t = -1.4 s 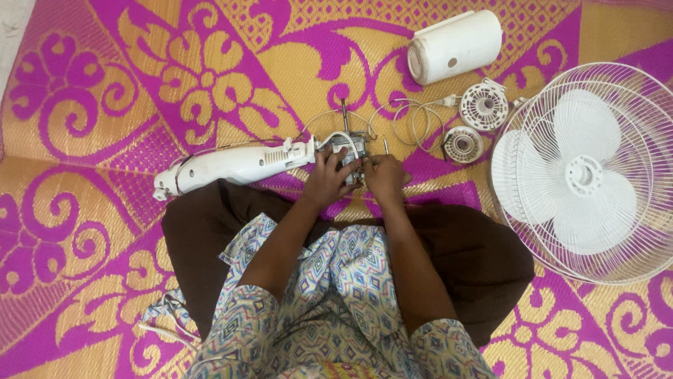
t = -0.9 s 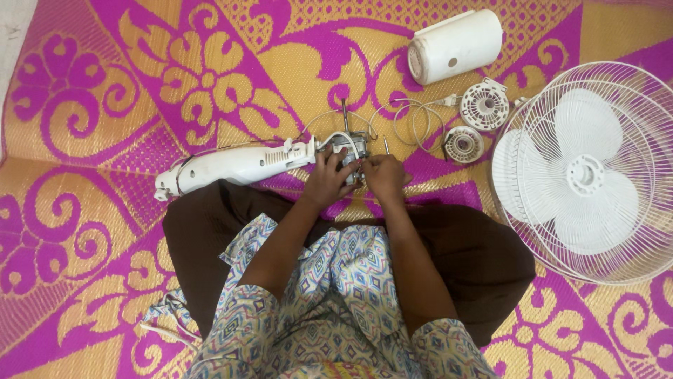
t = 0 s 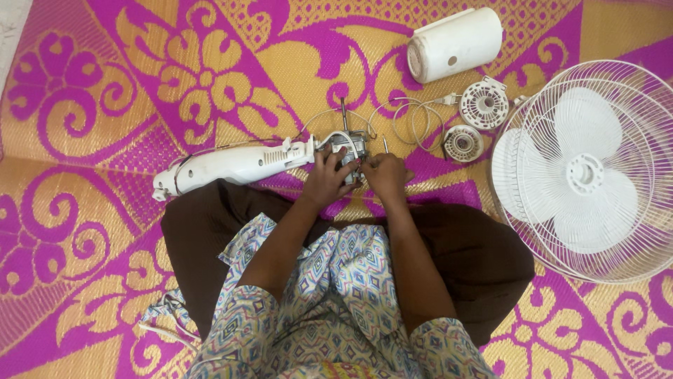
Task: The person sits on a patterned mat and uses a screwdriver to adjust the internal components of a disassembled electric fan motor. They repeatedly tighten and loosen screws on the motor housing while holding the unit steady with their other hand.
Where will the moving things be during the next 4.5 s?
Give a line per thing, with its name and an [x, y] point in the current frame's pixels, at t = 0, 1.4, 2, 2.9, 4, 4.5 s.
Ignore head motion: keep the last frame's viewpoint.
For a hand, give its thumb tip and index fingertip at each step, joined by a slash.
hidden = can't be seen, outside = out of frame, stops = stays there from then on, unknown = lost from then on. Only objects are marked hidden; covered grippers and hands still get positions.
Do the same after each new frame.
right hand: [364, 165]/[368, 164] [366, 168]/[367, 166] [359, 167]/[362, 166] [360, 170]/[361, 170] [383, 175]/[391, 173] [423, 165]/[429, 166]

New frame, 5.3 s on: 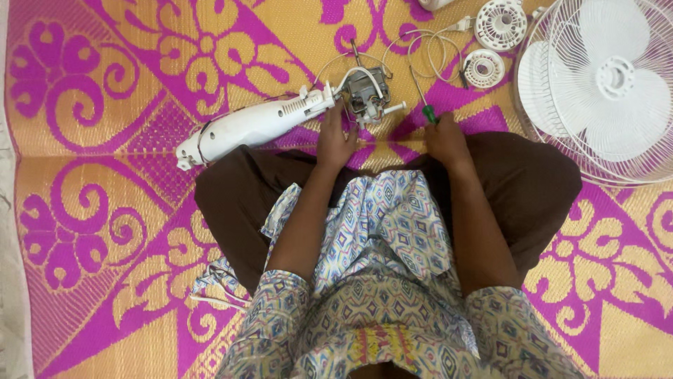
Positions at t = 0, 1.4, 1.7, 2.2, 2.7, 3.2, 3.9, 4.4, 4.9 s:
green-handled screwdriver: [427, 107] [310, 137] [297, 137] [316, 143] [319, 143] [323, 140] [324, 136] [317, 126] [298, 131]
right hand: [429, 122]/[438, 122] [371, 166]/[376, 163] [373, 162]/[384, 153] [370, 159]/[378, 155] [367, 157]/[375, 156] [369, 159]/[372, 156] [367, 150]/[372, 151] [371, 145]/[369, 148] [375, 141]/[373, 145]

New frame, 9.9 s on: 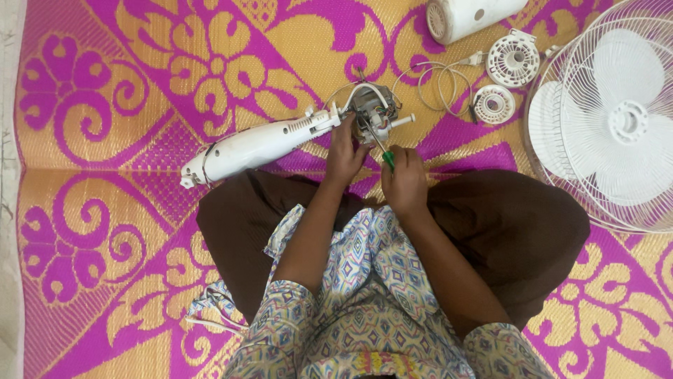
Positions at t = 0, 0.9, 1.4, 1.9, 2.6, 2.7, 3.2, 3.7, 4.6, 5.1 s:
green-handled screwdriver: [384, 149] [381, 151] [382, 152] [379, 156] [378, 158] [378, 158] [390, 159] [412, 136] [421, 127] [413, 128]
left hand: [372, 145]/[352, 115] [374, 147]/[353, 115] [373, 146]/[352, 114] [371, 149]/[354, 116] [369, 150]/[356, 116] [370, 150]/[356, 116] [375, 152]/[363, 117] [373, 142]/[360, 120] [385, 139]/[367, 115] [376, 124]/[368, 123]
right hand: [386, 163]/[392, 148] [385, 166]/[387, 149] [383, 162]/[392, 149] [385, 161]/[386, 155] [373, 173]/[384, 156] [375, 171]/[385, 155] [390, 173]/[395, 159] [409, 150]/[416, 134] [417, 139]/[424, 123] [412, 141]/[415, 125]

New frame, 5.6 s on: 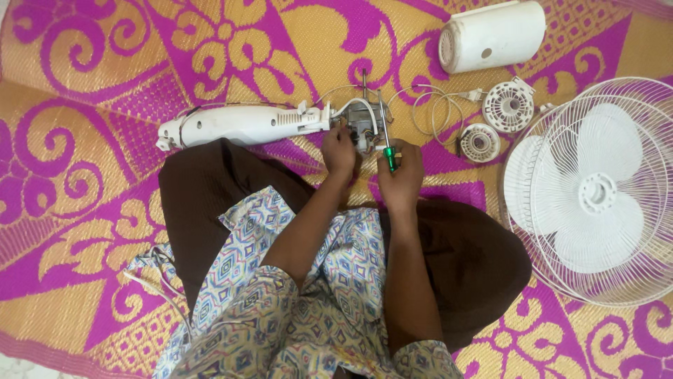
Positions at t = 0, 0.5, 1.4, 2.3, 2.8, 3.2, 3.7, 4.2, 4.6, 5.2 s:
green-handled screwdriver: [387, 145] [389, 144] [394, 145] [360, 172] [358, 173] [358, 173] [357, 174] [353, 174] [347, 170] [346, 162]
left hand: [344, 127]/[347, 130] [350, 127]/[347, 131] [339, 129]/[338, 130] [338, 146]/[341, 132] [339, 150]/[344, 131] [340, 149]/[344, 131] [339, 149]/[344, 131] [338, 151]/[343, 131] [340, 148]/[343, 127] [337, 144]/[337, 124]
right hand: [383, 157]/[391, 143] [384, 157]/[393, 142] [389, 155]/[398, 143] [359, 178]/[361, 170] [355, 180]/[360, 173] [355, 180]/[360, 173] [353, 178]/[357, 174] [351, 180]/[354, 176] [343, 176]/[345, 172] [342, 168]/[347, 159]

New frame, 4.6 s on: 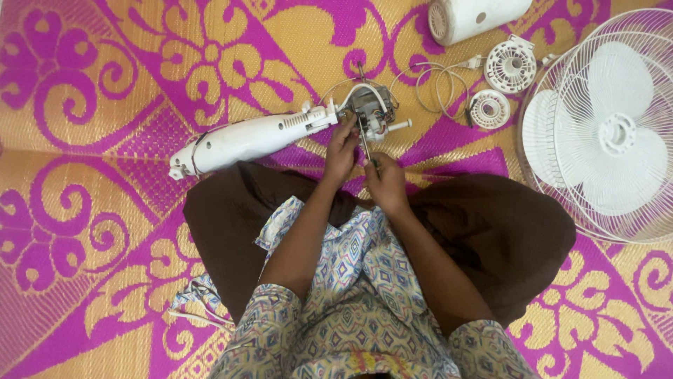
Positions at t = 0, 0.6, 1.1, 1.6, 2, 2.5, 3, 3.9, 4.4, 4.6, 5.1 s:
right hand: [367, 164]/[367, 160] [365, 155]/[369, 145] [370, 163]/[373, 145] [367, 170]/[367, 155] [371, 164]/[369, 151] [372, 170]/[374, 148] [372, 165]/[370, 154] [374, 169]/[380, 152] [377, 162]/[387, 148] stops

